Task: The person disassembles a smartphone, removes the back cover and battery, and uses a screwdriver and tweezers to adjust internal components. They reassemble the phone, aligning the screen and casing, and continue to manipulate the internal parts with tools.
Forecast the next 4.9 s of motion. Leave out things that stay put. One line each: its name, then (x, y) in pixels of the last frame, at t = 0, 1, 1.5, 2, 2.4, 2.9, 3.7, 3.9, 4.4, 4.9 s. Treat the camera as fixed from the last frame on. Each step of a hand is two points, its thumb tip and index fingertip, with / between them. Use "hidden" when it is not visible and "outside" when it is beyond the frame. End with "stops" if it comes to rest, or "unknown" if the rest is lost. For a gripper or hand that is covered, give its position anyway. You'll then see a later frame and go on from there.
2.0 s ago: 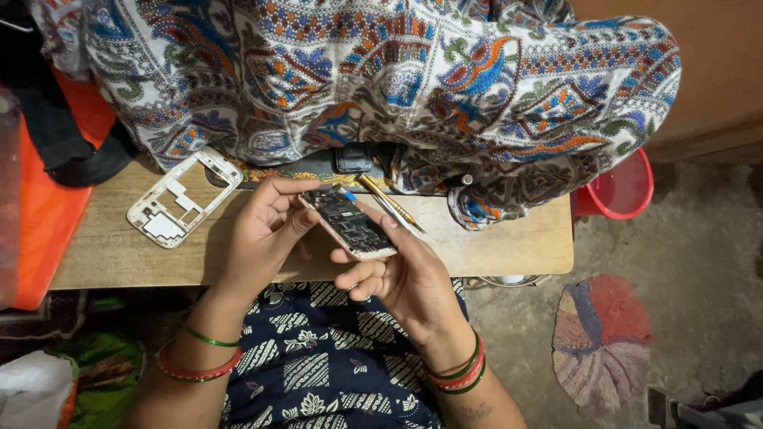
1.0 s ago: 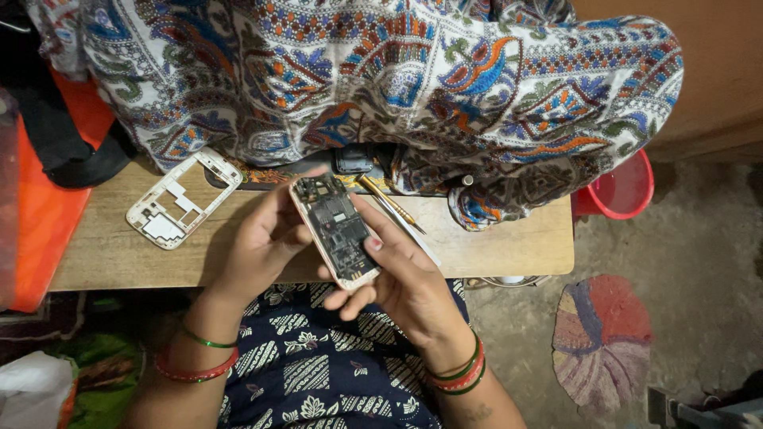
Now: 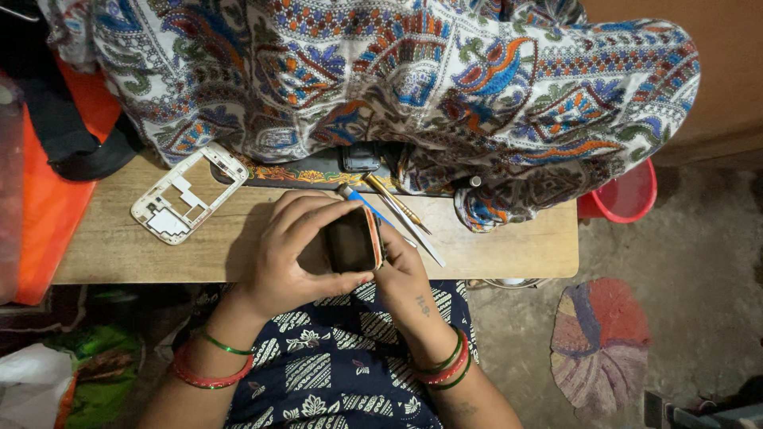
phone display and circuit board assembly: (379, 242) (374, 227) (366, 218) (376, 198) (331, 212) (321, 212) (339, 237) (347, 236) stops
phone front glass panel with orange rim: (353, 240) (340, 224) (323, 201) (323, 217) (318, 224) (313, 220) (339, 237) (347, 236) stops
left hand: (365, 275)/(352, 204) (354, 254)/(338, 183) (331, 234)/(314, 167) (321, 224)/(324, 172) (314, 220)/(329, 186) (307, 209)/(334, 178) (325, 206)/(343, 207) (336, 211)/(347, 207) (337, 213)/(338, 204) (345, 210)/(349, 208)
right hand: (360, 261)/(350, 219) (405, 219)/(364, 211) (397, 223)/(375, 203) (389, 223)/(402, 213) (344, 242)/(353, 232) (350, 264)/(342, 240) (355, 228)/(361, 195) (364, 218)/(370, 201) (371, 216)/(372, 196) (375, 210)/(373, 200)

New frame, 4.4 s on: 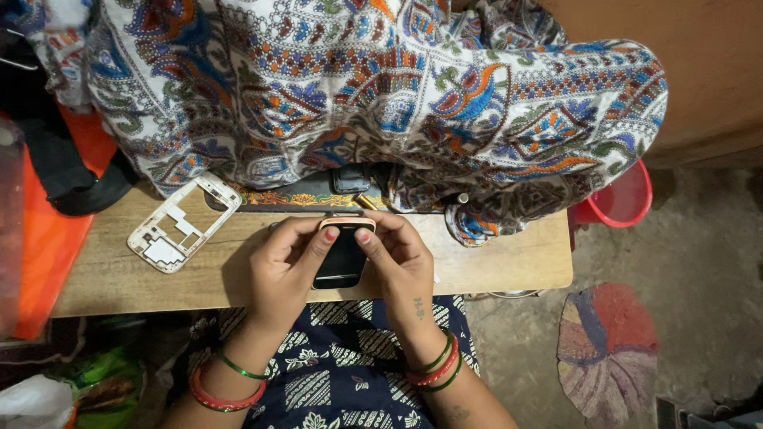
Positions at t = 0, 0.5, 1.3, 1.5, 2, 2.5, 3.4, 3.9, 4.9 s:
phone display and circuit board assembly: (342, 253) (346, 256) (342, 253) (335, 244) (344, 231) (350, 225) (348, 227) (348, 226) (349, 256)
phone front glass panel with orange rim: (342, 253) (346, 256) (342, 253) (335, 244) (344, 231) (350, 225) (348, 227) (348, 226) (349, 256)
left hand: (330, 235)/(332, 226) (337, 232)/(341, 230) (333, 211)/(337, 217) (314, 203)/(318, 215) (327, 221)/(332, 212) (326, 246)/(332, 235) (328, 254)/(329, 245) (328, 254)/(328, 241) (332, 252)/(318, 259)
right hand: (364, 237)/(365, 217) (367, 231)/(366, 220) (366, 217)/(357, 213) (353, 236)/(350, 207) (358, 244)/(360, 216) (361, 240)/(365, 215) (363, 243)/(362, 215) (358, 258)/(351, 241) (366, 252)/(359, 241)

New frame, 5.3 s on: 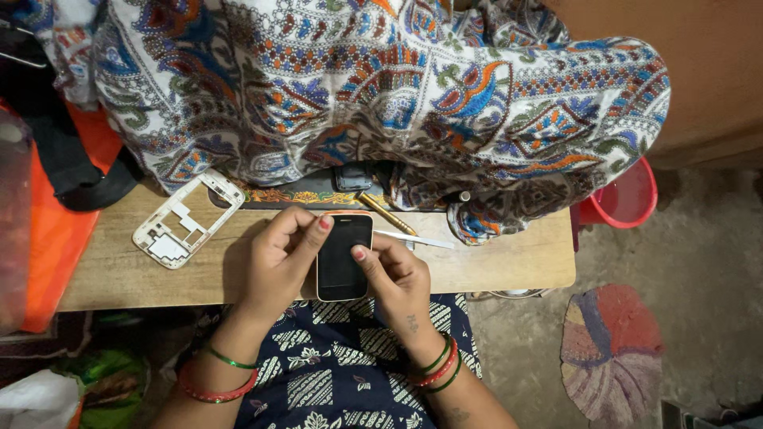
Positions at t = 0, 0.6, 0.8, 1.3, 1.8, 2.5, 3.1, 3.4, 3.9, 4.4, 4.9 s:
phone display and circuit board assembly: (343, 257) (345, 260) (347, 262) (345, 258) (342, 259) (339, 248) (357, 245) (358, 245) (354, 247) (349, 239) (346, 237)
phone front glass panel with orange rim: (343, 257) (345, 260) (347, 262) (345, 258) (342, 259) (358, 248) (360, 245) (360, 245) (355, 247) (349, 239) (372, 229)
left hand: (325, 224)/(326, 236) (331, 227)/(319, 245) (336, 229)/(323, 245) (330, 227)/(328, 227) (327, 222)/(321, 226) (323, 221)/(337, 204) (333, 253)/(340, 208) (332, 261)/(341, 209) (332, 265)/(341, 202) (326, 256)/(334, 191) (327, 260)/(331, 195)
right hand: (360, 253)/(355, 240) (366, 240)/(353, 226) (370, 233)/(356, 226) (368, 235)/(356, 221) (359, 242)/(364, 208) (381, 228)/(379, 199) (382, 223)/(386, 197) (383, 223)/(385, 195) (374, 224)/(379, 197) (325, 253)/(374, 194) (346, 241)/(399, 187)

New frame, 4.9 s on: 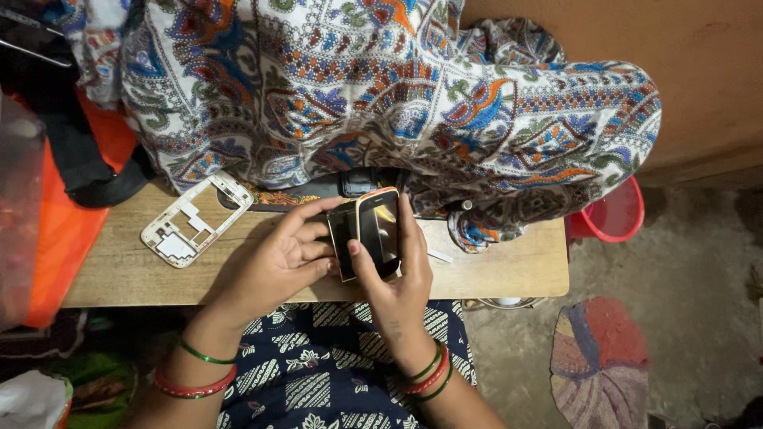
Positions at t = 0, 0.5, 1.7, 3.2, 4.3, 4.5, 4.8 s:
phone front glass panel with orange rim: (379, 234) (427, 232) (365, 237) (419, 230) (368, 238) (413, 238) (375, 275)
right hand: (355, 245)/(406, 195) (410, 253)/(439, 197) (378, 290)/(342, 276) (401, 261)/(437, 223) (376, 277)/(399, 217) (444, 257)/(459, 211) (400, 247)/(397, 230)

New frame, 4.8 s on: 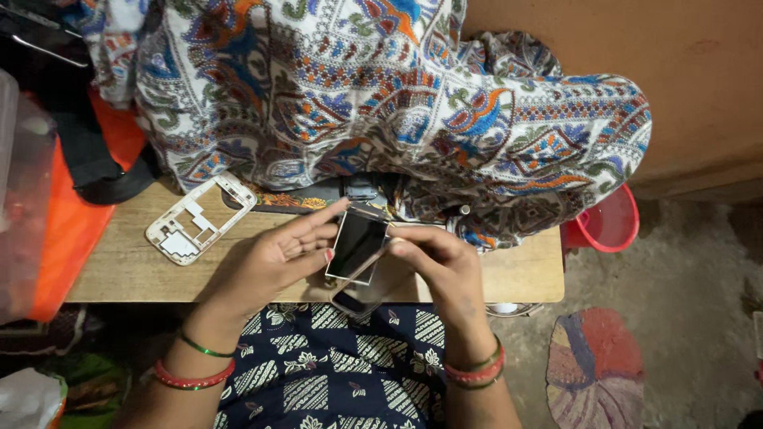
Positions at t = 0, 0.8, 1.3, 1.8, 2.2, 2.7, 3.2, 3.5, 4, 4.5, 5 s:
phone display and circuit board assembly: (356, 247) (350, 245) (348, 245) (353, 244) (360, 240) (358, 242) (352, 242) (352, 243) (352, 242) (349, 240) (349, 233)
phone front glass panel with orange rim: (376, 278) (352, 243) (352, 244) (353, 243) (360, 240) (358, 242) (352, 242) (352, 243) (352, 242) (349, 240) (349, 233)
left hand: (329, 257)/(342, 205) (325, 250)/(331, 198) (331, 254)/(333, 203) (332, 255)/(337, 209) (342, 250)/(345, 204) (341, 254)/(342, 204) (323, 226)/(339, 204) (323, 228)/(335, 197) (321, 221)/(336, 191) (334, 233)/(331, 187) (333, 229)/(325, 182)
right hand: (401, 250)/(398, 235) (345, 201)/(350, 189) (343, 210)/(364, 179) (383, 218)/(374, 209) (386, 216)/(380, 208) (386, 218)/(378, 207) (371, 224)/(371, 197) (367, 230)/(368, 197) (363, 232)/(368, 196) (370, 234)/(373, 200) (355, 265)/(368, 206)

